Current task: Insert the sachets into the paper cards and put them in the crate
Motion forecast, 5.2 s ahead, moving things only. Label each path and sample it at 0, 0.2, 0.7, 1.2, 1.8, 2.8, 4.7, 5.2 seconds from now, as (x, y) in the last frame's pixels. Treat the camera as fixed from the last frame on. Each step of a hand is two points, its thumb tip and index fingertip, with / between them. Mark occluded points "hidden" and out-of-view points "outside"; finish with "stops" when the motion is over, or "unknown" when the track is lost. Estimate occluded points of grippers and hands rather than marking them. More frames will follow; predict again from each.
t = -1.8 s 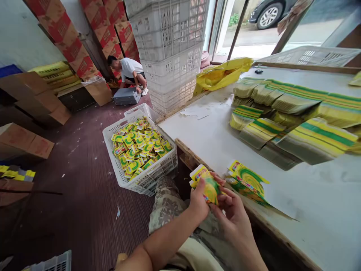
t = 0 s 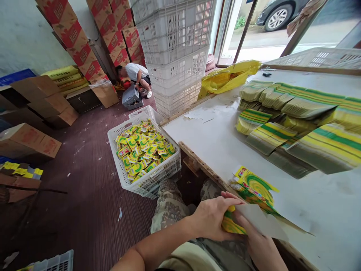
yellow-green paper card: (237, 221) (238, 224) (230, 208) (224, 207) (193, 168) hidden hidden hidden
yellow-green paper card: (256, 186) (256, 186) (256, 186) (256, 186) (256, 186) (260, 192) (241, 224) (229, 210)
left hand: (247, 242)/(241, 204) (242, 246)/(244, 212) (229, 224)/(226, 198) (223, 223)/(227, 200) (193, 181)/(189, 163) (242, 225)/(235, 195) (245, 246)/(244, 206) (232, 231)/(229, 196)
right hand: (234, 208)/(228, 193) (237, 209)/(226, 194) (236, 217)/(229, 197) (230, 217)/(221, 204) (244, 208)/(251, 190) (259, 205)/(272, 192) unknown

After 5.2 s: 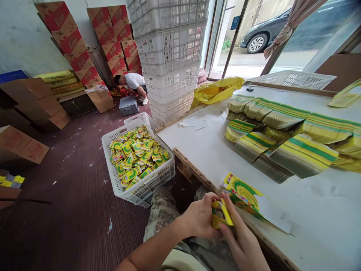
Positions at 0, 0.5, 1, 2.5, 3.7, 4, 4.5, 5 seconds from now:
yellow-green paper card: (243, 191) (243, 191) (243, 191) (200, 195) (213, 200) (217, 211) (230, 226) (214, 212)
left hand: (225, 236)/(221, 200) (218, 228)/(215, 202) (213, 229)/(216, 206) unknown
right hand: (221, 220)/(222, 197) (227, 219)/(217, 205) (223, 227)/(213, 214) (205, 212)/(206, 197) (224, 209)/(217, 210) (222, 218)/(213, 210) (231, 210)/(223, 195) (218, 217)/(213, 197)

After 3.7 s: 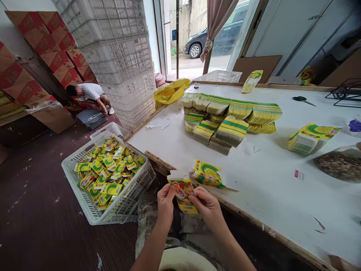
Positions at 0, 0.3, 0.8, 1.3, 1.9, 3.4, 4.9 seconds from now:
yellow-green paper card: (182, 191) (188, 199) (200, 207) (186, 201) (187, 203) hidden hidden
yellow-green paper card: (208, 172) (208, 172) (208, 172) (208, 172) (208, 172) (189, 189) (187, 199)
left hand: (171, 185)/(175, 184) (193, 220)/(184, 184) (206, 227)/(199, 192) (190, 215)/(188, 190) (186, 215)/(190, 193) (174, 185)/(178, 178) (191, 214)/(185, 192)
right hand: (191, 195)/(187, 198) (193, 203)/(185, 200) (197, 193)/(190, 183) (189, 204)/(182, 188) (189, 212)/(182, 208) (200, 191)/(197, 192) (194, 205)/(185, 197)

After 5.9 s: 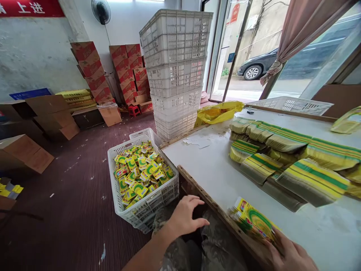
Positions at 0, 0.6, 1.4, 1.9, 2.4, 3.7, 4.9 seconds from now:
yellow-green paper card: (257, 222) (214, 213) (235, 229) (232, 237) (236, 253) hidden hidden
yellow-green paper card: hidden (261, 220) (261, 220) (261, 220) (261, 220) (257, 218) (225, 217)
left hand: (210, 224)/(205, 203) (213, 205)/(224, 210) (216, 217)/(214, 194) (231, 263)/(229, 222) (236, 269)/(235, 239) (176, 182)/(166, 167) (213, 207)/(223, 208)
right hand: (270, 238)/(270, 230) (221, 238)/(224, 219) (249, 241)/(240, 233) (241, 238)/(244, 218) (239, 240)/(231, 217) (263, 231)/(263, 219) (225, 231)/(224, 218)

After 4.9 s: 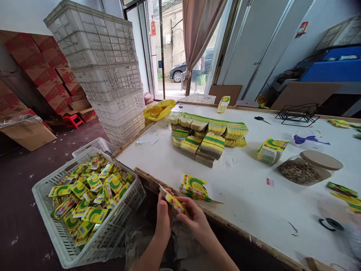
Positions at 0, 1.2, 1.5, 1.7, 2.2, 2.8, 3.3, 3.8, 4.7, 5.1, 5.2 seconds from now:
yellow-green paper card: (173, 201) (178, 219) (177, 212) (177, 215) (147, 188) hidden hidden hidden hidden hidden hidden
yellow-green paper card: (195, 186) (195, 186) (195, 186) (195, 186) (195, 186) (194, 187) (182, 191) (167, 200) (171, 198) (181, 196) (177, 202)
left hand: (165, 197)/(174, 192) (185, 229)/(180, 209) (176, 222)/(175, 206) (179, 227)/(177, 207) (148, 197)/(142, 185) (181, 221)/(180, 204) (183, 208)/(182, 193) (156, 197)/(168, 190) (163, 206)/(166, 192) (169, 208)/(161, 182) (178, 227)/(168, 186)
right hand: (176, 212)/(175, 201) (177, 218)/(173, 197) (183, 215)/(174, 200) (185, 221)/(177, 214) (192, 200)/(191, 184) (203, 194)/(202, 186) (189, 200)/(196, 193) (171, 211)/(179, 208) (178, 205)/(176, 199) (188, 199)/(182, 198) (183, 208)/(175, 208)

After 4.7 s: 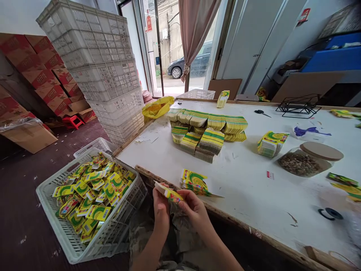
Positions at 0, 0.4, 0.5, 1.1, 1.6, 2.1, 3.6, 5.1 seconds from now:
yellow-green paper card: (170, 194) (180, 192) (176, 197) (183, 213) (172, 210) (177, 213) hidden hidden
yellow-green paper card: (195, 181) (195, 181) (195, 181) (195, 181) (195, 181) (195, 181) (182, 198) (180, 214)
left hand: (163, 202)/(166, 188) (169, 203)/(160, 179) (178, 221)/(167, 183) (186, 229)/(180, 199) (177, 221)/(169, 194) (177, 228)/(177, 196) (168, 202)/(172, 192) (180, 227)/(180, 204)
right hand: (178, 201)/(176, 194) (188, 195)/(182, 194) (183, 204)/(175, 204) (181, 202)/(173, 191) (176, 212)/(165, 204) (177, 226)/(171, 220) (189, 200)/(184, 199) (183, 224)/(175, 222)

